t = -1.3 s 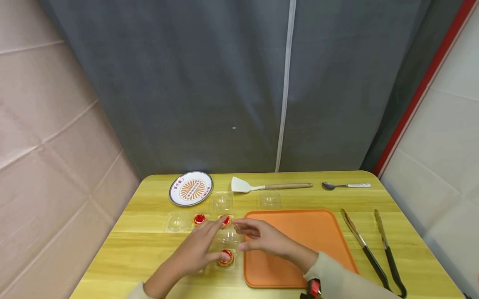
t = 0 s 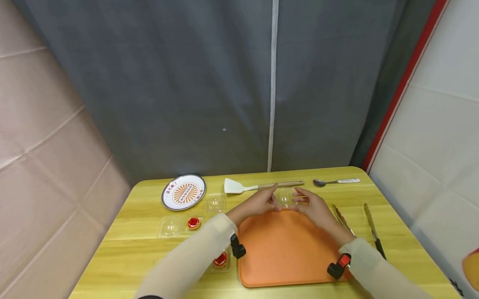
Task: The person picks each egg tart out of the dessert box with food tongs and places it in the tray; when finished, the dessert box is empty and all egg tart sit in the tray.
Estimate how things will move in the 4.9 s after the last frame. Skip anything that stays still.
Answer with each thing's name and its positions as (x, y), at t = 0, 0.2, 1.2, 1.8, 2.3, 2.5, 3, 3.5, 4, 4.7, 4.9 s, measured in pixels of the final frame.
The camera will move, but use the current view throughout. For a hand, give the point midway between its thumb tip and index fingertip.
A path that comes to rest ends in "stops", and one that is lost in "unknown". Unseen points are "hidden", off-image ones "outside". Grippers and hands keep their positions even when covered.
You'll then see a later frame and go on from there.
clear plastic domed lid: (285, 198) (292, 196) (297, 195) stops
metal tongs with black handles: (366, 237) (366, 237) (366, 237) (366, 237) (366, 237) (366, 237) (366, 237) (366, 237) (366, 237) (366, 237) (349, 235)
left hand: (280, 196) (284, 193) (294, 194) (294, 195) (295, 195) (295, 194) (293, 192) (286, 189) (237, 194) (191, 215) (191, 218)
right hand: (293, 197) (299, 195) (303, 194) (301, 194) (301, 193) (301, 193) (304, 190) (314, 196) (340, 212) (365, 230) (366, 232)

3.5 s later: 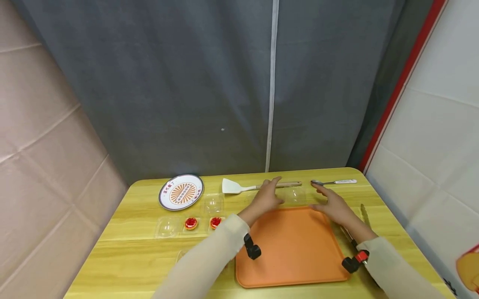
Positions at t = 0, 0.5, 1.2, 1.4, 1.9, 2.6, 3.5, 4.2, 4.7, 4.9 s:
metal tongs with black handles: (361, 238) (361, 238) (361, 238) (353, 235) (354, 234) (356, 227) (278, 207) (229, 212) (216, 214) (213, 214)
left hand: (284, 189) (235, 194) (189, 215) (189, 218) (187, 222) stops
right hand: (312, 196) (338, 212) (362, 230) (363, 232) (363, 235) (363, 229) (270, 210) (215, 217) (206, 221) (203, 221)

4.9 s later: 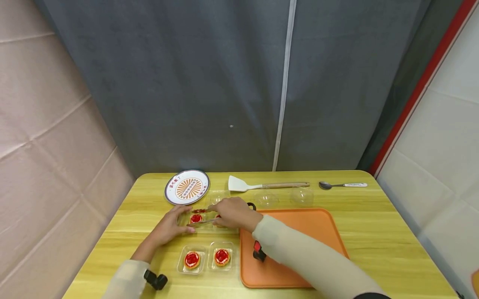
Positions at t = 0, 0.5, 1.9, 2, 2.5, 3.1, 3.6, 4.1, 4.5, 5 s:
metal tongs with black handles: (220, 213) (218, 213) (226, 210) (228, 210) (244, 211) (271, 215) (282, 223) (283, 225) (280, 222) (264, 215)
egg tart with red topping: (196, 219) (197, 220) (202, 212) (204, 211) (219, 212) (243, 213) (255, 221) (256, 224) stops
left hand: (193, 220) (193, 220) (193, 220) (193, 220) (192, 220) (192, 220) (192, 220) (192, 220) (192, 219) (205, 219)
right hand: (209, 219) (207, 221) (212, 215) (215, 215) (230, 215) (257, 218) (270, 225) (270, 227) (267, 224) (250, 217)

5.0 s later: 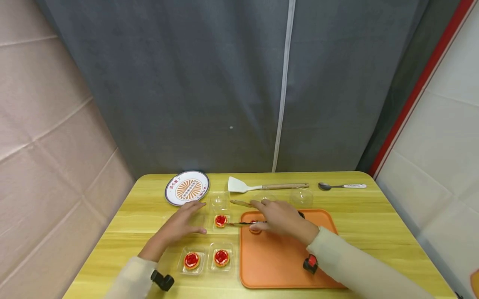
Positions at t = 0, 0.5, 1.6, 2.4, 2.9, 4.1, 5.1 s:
metal tongs with black handles: (263, 215) (251, 215) (243, 214) (243, 214) (250, 213) (300, 221) (307, 227)
egg tart with red topping: (221, 221) (221, 221) (221, 219) (220, 218) (224, 216) (269, 217) (275, 224)
left hand: (205, 219) (216, 221) stops
right hand: (250, 218) (239, 220) (233, 221) (232, 222) (237, 218) (284, 224) (293, 229)

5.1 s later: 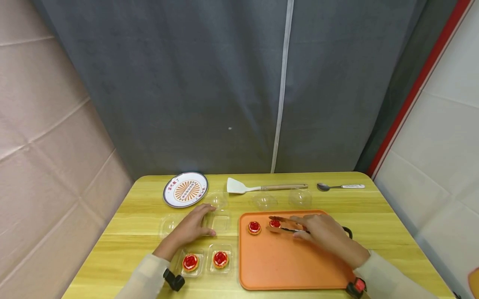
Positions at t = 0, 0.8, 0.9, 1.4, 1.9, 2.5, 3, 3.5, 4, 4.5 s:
metal tongs with black handles: (306, 228) (296, 230) (293, 232) (266, 236) (246, 240) (236, 246) (224, 250) (217, 254) stops
left hand: (215, 223) (211, 222) (209, 223) (195, 253) (195, 261) stops
right hand: (292, 230) (281, 233) (278, 235) (251, 241) (233, 247) (222, 253) (211, 260) (204, 263) stops

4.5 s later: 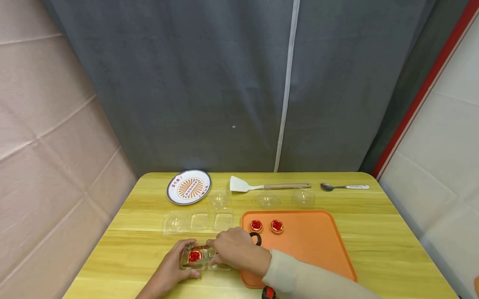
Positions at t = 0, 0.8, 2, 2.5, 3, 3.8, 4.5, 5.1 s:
metal tongs with black handles: (219, 250) (223, 245) (273, 248) (287, 258) (290, 259) (291, 256) (274, 252) (261, 252)
egg tart with red topping: (195, 257) (196, 250) (243, 245) (256, 253) stops
left hand: (198, 259) (198, 259) (198, 259) (198, 260) (198, 260) (199, 259) (214, 259) (219, 259)
right hand: (208, 261) (209, 256) (256, 252) (270, 261) (272, 263) (274, 259) (258, 256) (245, 259)

